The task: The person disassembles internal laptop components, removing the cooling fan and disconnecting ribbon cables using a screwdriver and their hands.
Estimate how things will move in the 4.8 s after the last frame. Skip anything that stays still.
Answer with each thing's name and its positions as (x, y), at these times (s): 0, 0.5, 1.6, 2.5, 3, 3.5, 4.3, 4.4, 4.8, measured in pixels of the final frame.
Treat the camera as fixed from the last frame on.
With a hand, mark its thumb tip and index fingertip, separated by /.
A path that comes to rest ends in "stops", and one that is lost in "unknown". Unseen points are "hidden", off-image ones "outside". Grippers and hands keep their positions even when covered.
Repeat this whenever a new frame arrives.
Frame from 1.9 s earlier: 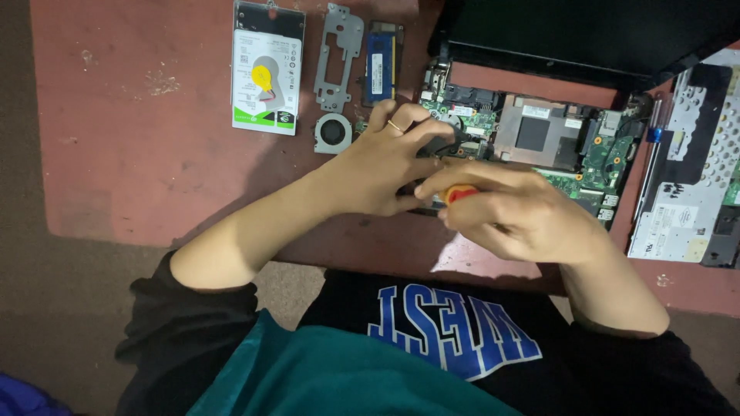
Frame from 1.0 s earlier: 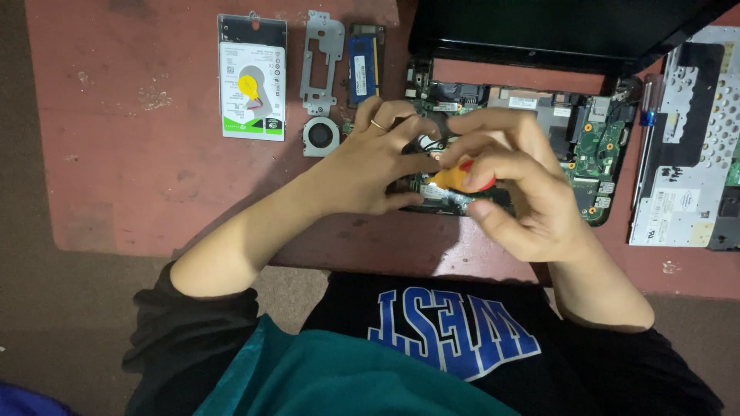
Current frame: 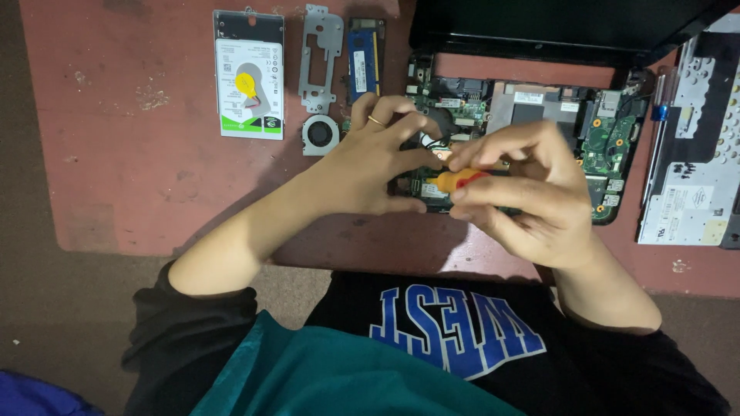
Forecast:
yellow screwdriver with red cap: (456, 181) (452, 189) (466, 180) (461, 176) (465, 176) (482, 175) (480, 178) (481, 179) (468, 182)
left hand: (423, 214)/(435, 166) (421, 205)/(431, 165) (425, 154)/(440, 128) (427, 176)/(441, 161) (435, 174)/(437, 167) (435, 173)/(425, 168) (424, 176)/(435, 172) (424, 176)/(437, 166) (422, 171)/(428, 170)
right hand: (453, 208)/(459, 191) (454, 228)/(458, 187) (456, 195)/(448, 171) (447, 203)/(440, 183) (456, 211)/(458, 180) (488, 193)/(472, 168) (476, 188)/(480, 189) (483, 192)/(481, 187) (455, 210)/(463, 202)

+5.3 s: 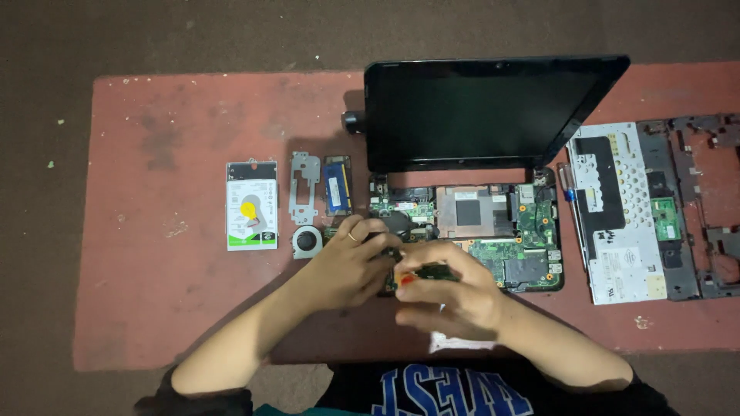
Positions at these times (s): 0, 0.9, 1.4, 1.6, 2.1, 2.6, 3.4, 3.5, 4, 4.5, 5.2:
yellow screwdriver with red cap: (405, 278) (424, 268) (426, 270) (460, 261) (477, 245) (446, 261) (469, 268) (470, 266) (449, 267) (461, 271) (454, 284)
left hand: (388, 270)/(391, 263) (383, 270)/(384, 268) (389, 274)/(385, 268) (360, 271)/(351, 271) (256, 281)/(247, 282) (250, 281)/(242, 280) (213, 310)/(160, 287) (219, 320)/(164, 293) (338, 301)/(334, 274) (409, 273)/(416, 254) (412, 272)/(414, 255)
right hand: (400, 314)/(400, 289) (448, 270)/(441, 270) (453, 277)/(447, 267) (499, 268)/(502, 259) (522, 252)/(512, 230) (476, 264)/(479, 243) (493, 268)/(499, 255) (493, 273)/(497, 257) (445, 282)/(456, 263) (449, 284)/(475, 272) (439, 291)/(458, 292)

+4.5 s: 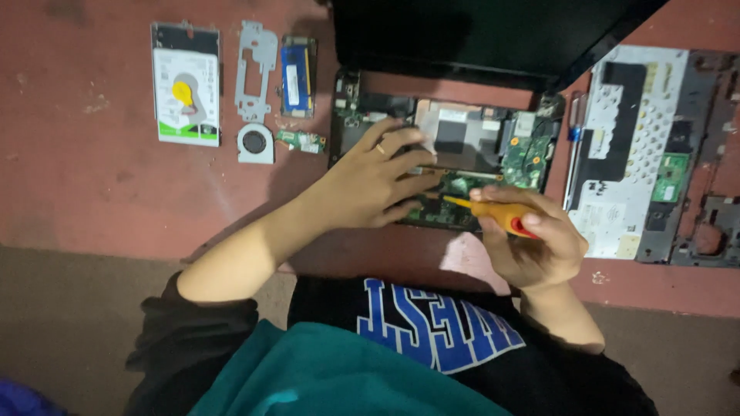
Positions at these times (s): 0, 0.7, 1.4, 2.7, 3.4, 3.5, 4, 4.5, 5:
yellow screwdriver with red cap: (495, 213) (480, 224) (442, 203) (448, 203) (456, 207) (457, 201) (462, 201) (460, 201) (467, 200)
left hand: (423, 202)/(437, 182) (427, 201)/(434, 182) (425, 201)/(442, 189) (448, 215)/(452, 190) (451, 236)/(455, 171) (445, 219)/(450, 178) (431, 199)/(435, 186) stops
right hand: (475, 224)/(515, 218) (458, 229)/(484, 236) (464, 225)/(444, 222) (438, 232)/(450, 212) (458, 233)/(460, 223) (469, 225)/(464, 212) (473, 217)/(476, 214) (464, 216)/(466, 201) (466, 223)/(469, 198)

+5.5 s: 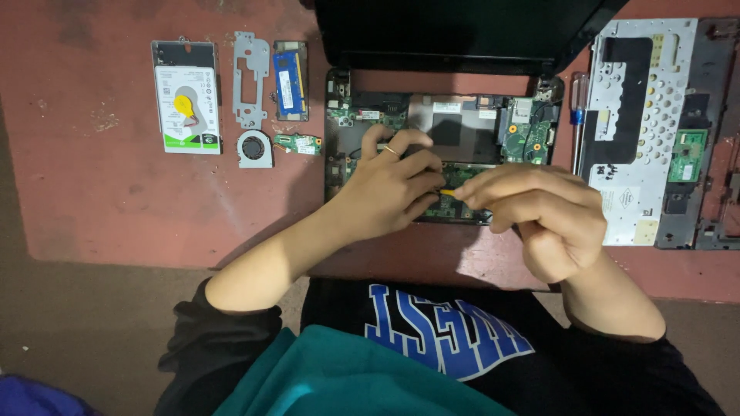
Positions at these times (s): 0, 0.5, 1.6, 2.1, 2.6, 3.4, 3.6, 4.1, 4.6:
yellow screwdriver with red cap: (467, 196) (470, 192) (556, 156) (613, 143) (615, 167) (552, 197) (554, 218) (515, 208) (489, 227)
left hand: (439, 188)/(436, 183) (440, 194)/(442, 181) (392, 174)/(393, 173) (224, 198)/(224, 201) (221, 204)/(231, 195) (200, 198)/(207, 190) (230, 190)/(236, 182) (405, 196)/(411, 174) (410, 180)/(417, 176)
right hand: (523, 214)/(489, 226) (472, 211)/(496, 167) (604, 144)/(626, 146) (674, 159)/(643, 138) (642, 145)/(625, 154) (579, 216)/(592, 195) (580, 239)/(608, 227) (502, 208)/(530, 203) (536, 249)/(480, 221)

